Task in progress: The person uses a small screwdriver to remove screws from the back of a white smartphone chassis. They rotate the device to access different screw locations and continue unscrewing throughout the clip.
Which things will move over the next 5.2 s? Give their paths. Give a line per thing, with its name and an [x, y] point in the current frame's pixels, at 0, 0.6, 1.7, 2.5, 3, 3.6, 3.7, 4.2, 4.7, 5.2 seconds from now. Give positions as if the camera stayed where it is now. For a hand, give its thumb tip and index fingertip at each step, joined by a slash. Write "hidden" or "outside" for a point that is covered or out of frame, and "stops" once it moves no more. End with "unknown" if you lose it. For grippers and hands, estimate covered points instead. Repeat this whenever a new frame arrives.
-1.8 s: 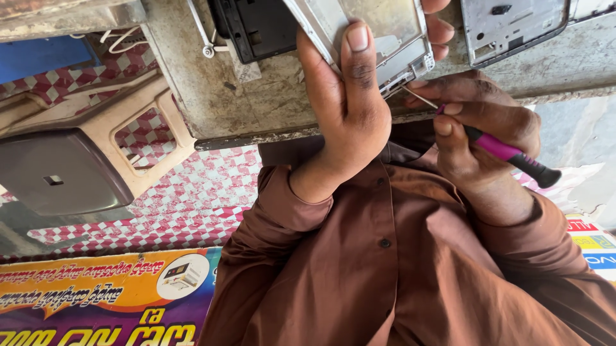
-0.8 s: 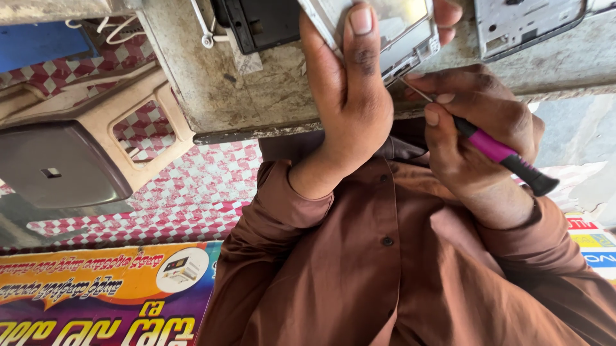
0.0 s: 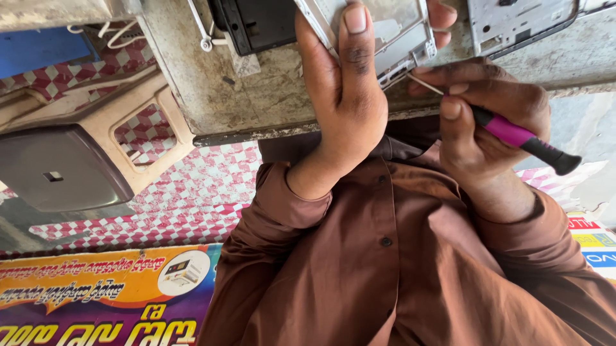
white smartphone chassis: [371, 12] [328, 37] [301, 57] [305, 77] [299, 53] [304, 52] [306, 53] [309, 49] [305, 46] [307, 51]
pink and black screwdriver: [501, 128] [479, 124] [416, 166] [401, 164] [494, 196] [440, 174] [443, 173] [460, 164] [429, 177] [429, 180]
left hand: [355, 25]/outside [362, 53]/[394, 10] [321, 72]/[345, 43] [340, 78]/[357, 54] [326, 61]/[355, 42] [323, 61]/[361, 38] [322, 62]/[363, 37] [271, 46]/[392, 57] [252, 46]/[389, 54] [258, 52]/[386, 56]
right hand: [443, 94]/[455, 84] [420, 97]/[442, 84] [388, 118]/[396, 108] [382, 110]/[378, 105] [441, 167]/[439, 139] [401, 144]/[410, 130] [404, 145]/[410, 131] [413, 143]/[415, 134] [388, 166]/[386, 152] [384, 159]/[392, 153]

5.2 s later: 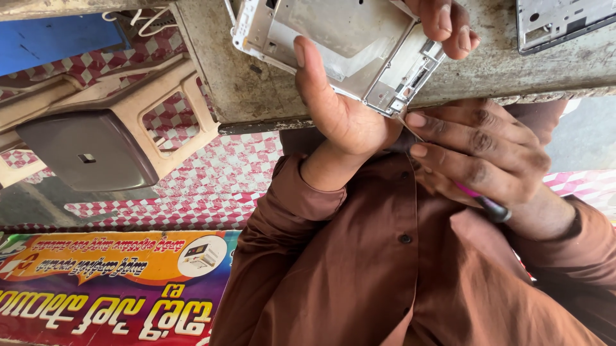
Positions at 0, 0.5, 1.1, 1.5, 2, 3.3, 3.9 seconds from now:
pink and black screwdriver: [457, 179] [460, 180] [457, 182] [450, 181] [465, 187] [505, 162] [503, 154]
left hand: [287, 40]/[420, 46] [288, 38]/[428, 48] [293, 27]/[429, 48] [295, 24]/[422, 45] [267, 78]/[437, 39] [266, 81]/[391, 38] [270, 55]/[397, 45]
right hand: [410, 155]/[419, 148] [411, 162]/[422, 150] [406, 154]/[421, 149] [408, 156]/[421, 148] [413, 167]/[431, 151] [454, 135]/[468, 127] [449, 126]/[461, 121]

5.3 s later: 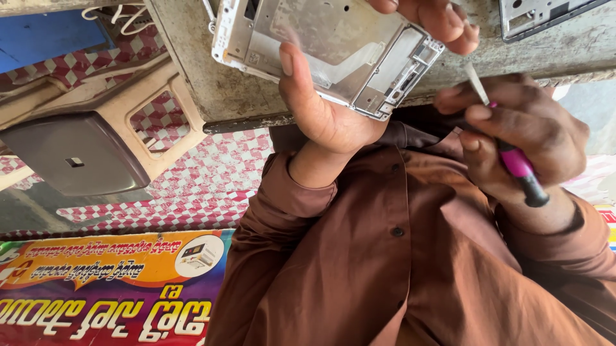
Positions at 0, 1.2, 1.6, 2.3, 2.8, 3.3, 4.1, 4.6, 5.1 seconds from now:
white smartphone chassis: [322, 46] [325, 43] [318, 47] [318, 62] [319, 54] [324, 38] [332, 48] [330, 42] [332, 51]
pink and black screwdriver: [509, 149] [599, 24] [588, 29] [573, 30] [572, 26] [594, 37] [563, 101] [575, 59] [525, 142]
left hand: [274, 44]/[384, 42] [273, 53]/[386, 37] [264, 63]/[376, 32] [276, 70]/[356, 30] [279, 61]/[367, 25] [284, 35]/[389, 18] [344, 37]/[426, 32] [329, 36]/[388, 33] [364, 48]/[424, 36]
right hand: [469, 147]/[475, 116] [605, 40]/[558, 25] [569, 53]/[540, 16] [547, 45]/[515, 22] [518, 36]/[488, 31] [559, 63]/[541, 22] [525, 108]/[506, 76] [475, 70]/[472, 80] [461, 116]/[475, 101]

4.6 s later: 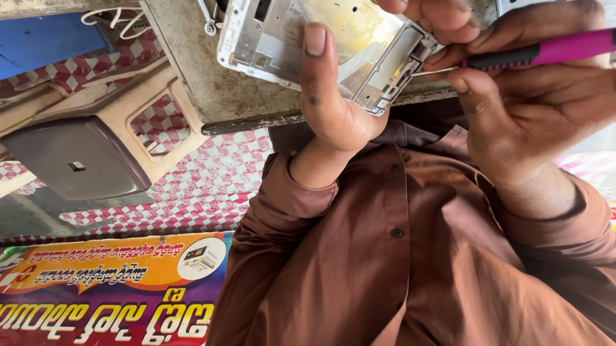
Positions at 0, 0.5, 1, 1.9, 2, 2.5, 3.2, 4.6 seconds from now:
white smartphone chassis: [322, 40] [325, 49] [330, 46] [333, 37] [335, 35] stops
pink and black screwdriver: [558, 51] [516, 135] [531, 96] [523, 109] [514, 114] [521, 100] [503, 120] [513, 125]
left hand: [322, 35]/[378, 31] [355, 45]/[413, 32] [337, 58]/[382, 28] [323, 57]/[407, 29] [321, 54]/[408, 27] [312, 45]/[401, 27] [292, 28]/[393, 21] [292, 23]/[401, 16]
right hand: [462, 64]/[461, 75] [453, 111]/[467, 95] [466, 80]/[473, 70] [466, 80]/[494, 68] [453, 106]/[538, 109] [447, 88]/[611, 118] [459, 120]/[544, 123] [440, 96]/[585, 162]

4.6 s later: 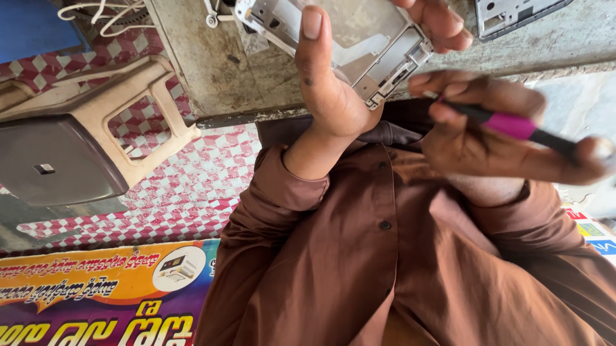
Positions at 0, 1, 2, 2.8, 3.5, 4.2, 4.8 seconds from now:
white smartphone chassis: [335, 31] [334, 30] [335, 27] [339, 33] [339, 29] [348, 24] [353, 26]
pink and black screwdriver: [502, 123] [513, 109] [514, 110] [511, 109] [515, 113] [494, 141] [528, 97]
left hand: [296, 20]/[402, 18] [288, 14]/[415, 25] [299, 17]/[401, 16] [328, 33]/[411, 20] [315, 22]/[429, 29] [363, 37]/[343, 7] [371, 41]/[357, 13]
right hand: [433, 97]/[570, 155] [446, 81]/[601, 134] [439, 92]/[523, 96] [473, 91]/[594, 128] [461, 82]/[603, 151] [459, 122]/[555, 184] [469, 78]/[592, 90]

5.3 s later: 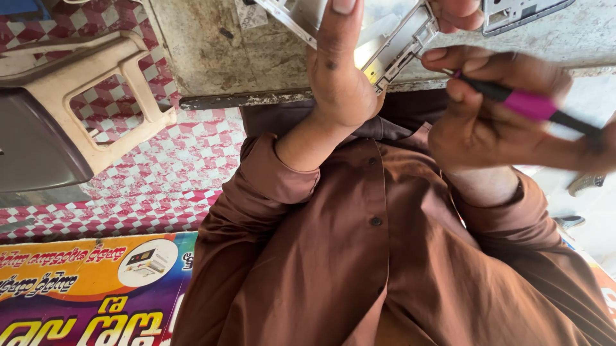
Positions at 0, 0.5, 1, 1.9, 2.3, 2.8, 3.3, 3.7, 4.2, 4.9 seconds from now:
white smartphone chassis: [346, 12] [348, 17] [340, 7] [333, 6] [333, 1] [334, 3] [337, 3] [336, 2] [334, 3] [335, 13]
pink and black screwdriver: [522, 102] [523, 69] [510, 88] [484, 125] [499, 110] [496, 115] [497, 112] [495, 114] [491, 114] [505, 105]
left hand: [362, 27]/outside [339, 4]/[431, 13] [321, 1]/[410, 3] outside/[398, 1] outside outside outside outside outside [320, 22]/[400, 8]
right hand: [465, 72]/[510, 66] [444, 61]/[553, 34] [444, 63]/[615, 89] [426, 95]/[552, 141] [436, 93]/[560, 137] [441, 89]/[578, 127] [438, 91]/[564, 142] [440, 91]/[559, 142] [435, 88]/[569, 143] [447, 79]/[591, 134]

